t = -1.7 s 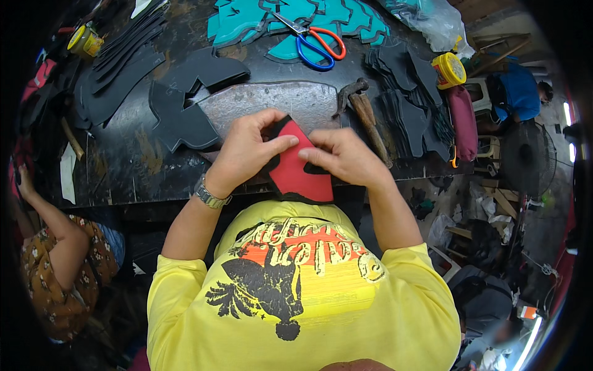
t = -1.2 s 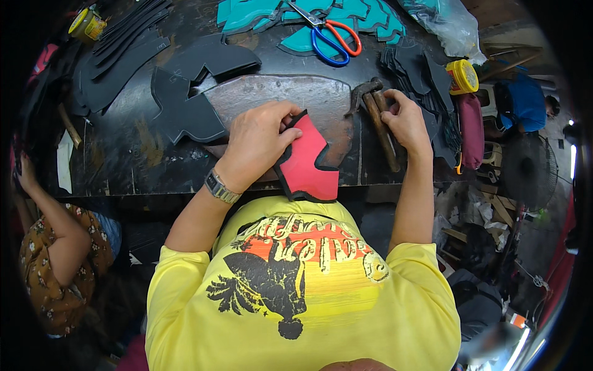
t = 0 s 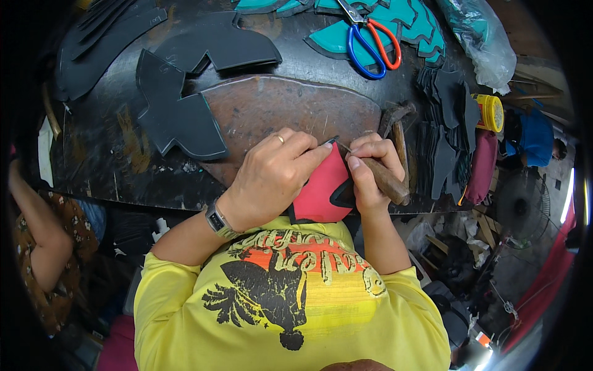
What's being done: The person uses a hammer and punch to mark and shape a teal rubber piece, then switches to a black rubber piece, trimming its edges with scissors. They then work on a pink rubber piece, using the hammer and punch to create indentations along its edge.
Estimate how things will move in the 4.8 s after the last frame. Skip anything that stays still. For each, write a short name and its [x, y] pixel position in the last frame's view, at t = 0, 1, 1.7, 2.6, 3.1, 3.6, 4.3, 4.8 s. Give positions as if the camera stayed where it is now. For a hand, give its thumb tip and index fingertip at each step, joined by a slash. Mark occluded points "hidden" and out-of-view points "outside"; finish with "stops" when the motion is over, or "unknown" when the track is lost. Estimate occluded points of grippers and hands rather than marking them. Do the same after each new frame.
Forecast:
wooden-handled awl punch: [375, 173] [370, 176] [373, 179] [366, 181] [363, 181] [366, 179] [362, 181] [357, 185]
left hand: [308, 165]/[325, 148] [308, 166]/[325, 147] [308, 171]/[320, 151] [306, 168]/[317, 153] [307, 169]/[316, 153] [304, 173]/[310, 158] [306, 168]/[309, 155] [313, 155]/[316, 141]
right hand: [349, 160]/[356, 154] [347, 163]/[353, 159] [345, 161]/[351, 159] [338, 162]/[344, 162] [334, 165]/[341, 164] [336, 164]/[342, 162] [333, 167]/[337, 164] [333, 158]/[337, 159]

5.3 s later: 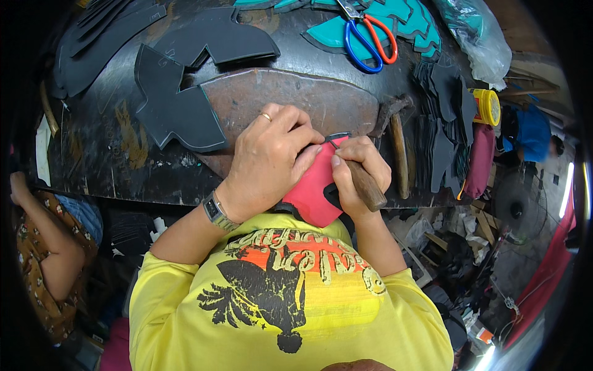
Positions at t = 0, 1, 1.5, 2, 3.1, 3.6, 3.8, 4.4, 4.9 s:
left hand: [313, 151]/[316, 139] [311, 155]/[313, 146] [310, 155]/[310, 145] [311, 158]/[311, 149] [318, 150]/[318, 138] [315, 155]/[317, 149] stops

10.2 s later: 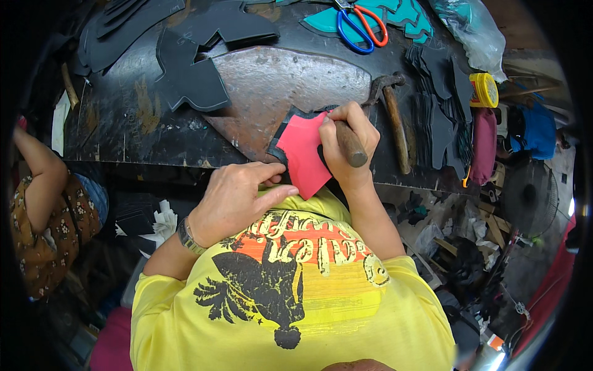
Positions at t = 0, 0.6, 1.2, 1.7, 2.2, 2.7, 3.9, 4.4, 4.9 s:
pink rubber piece with black edging: [303, 150] [294, 159] [300, 161] [306, 154] [308, 157] [305, 159] [308, 155] stops
wooden-handled awl punch: [346, 142] [340, 151] [348, 168] [364, 165] [343, 177] [347, 174] [347, 174] stops
left hand: [293, 193]/[282, 172] [302, 145]/[282, 131] [301, 140]/[314, 124] [305, 141]/[317, 128] [321, 131]/[318, 124] [317, 133]/[314, 126] [314, 137]/[319, 125] [314, 138]/[319, 126] [316, 139]/[318, 130]
right hand: [328, 121]/[334, 122] [322, 131]/[330, 132] [330, 147]/[334, 143] [338, 148]/[345, 144] [324, 160]/[329, 151] [329, 151]/[334, 147] [327, 157]/[333, 147] stops

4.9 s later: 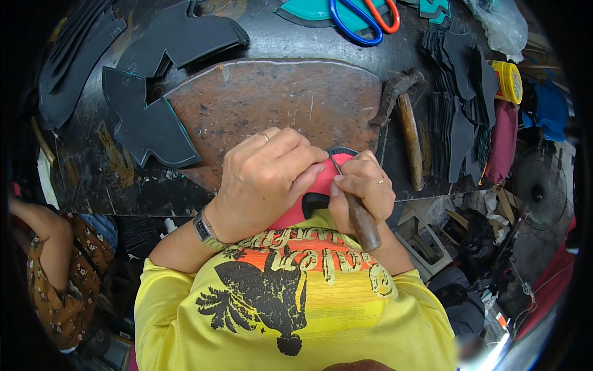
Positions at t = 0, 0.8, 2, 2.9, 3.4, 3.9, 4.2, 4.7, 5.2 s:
wooden-handled awl punch: [357, 209] [347, 206] [358, 206] [356, 205] [366, 203] [368, 203] [363, 205] [351, 207] [356, 207]
left hand: [314, 167]/[316, 159] [311, 163]/[316, 153] [313, 166]/[316, 159] [306, 175]/[316, 161] [305, 179]/[314, 162] [309, 168]/[313, 161] [315, 162]/[313, 157] stops

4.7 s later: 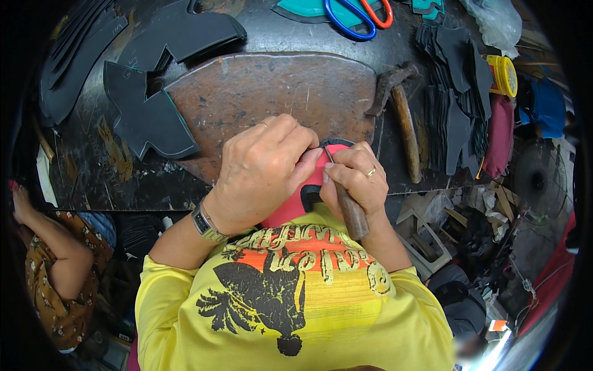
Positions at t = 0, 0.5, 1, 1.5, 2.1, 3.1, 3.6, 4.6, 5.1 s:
wooden-handled awl punch: [348, 199] [354, 199] [350, 197] [366, 197] [354, 199] [347, 197] [351, 193] [356, 196] [354, 200]
left hand: [312, 152]/[308, 146] [315, 152]/[313, 143] [312, 152]/[316, 145] [309, 156]/[318, 147] [310, 153]/[316, 146] [295, 172]/[287, 155] [306, 161]/[304, 147] [314, 154]/[314, 147] [312, 159]/[314, 153]
right hand: [327, 170]/[329, 169] [331, 173]/[334, 170] [328, 170]/[334, 168] [335, 176]/[341, 172] [329, 175]/[335, 172] stops

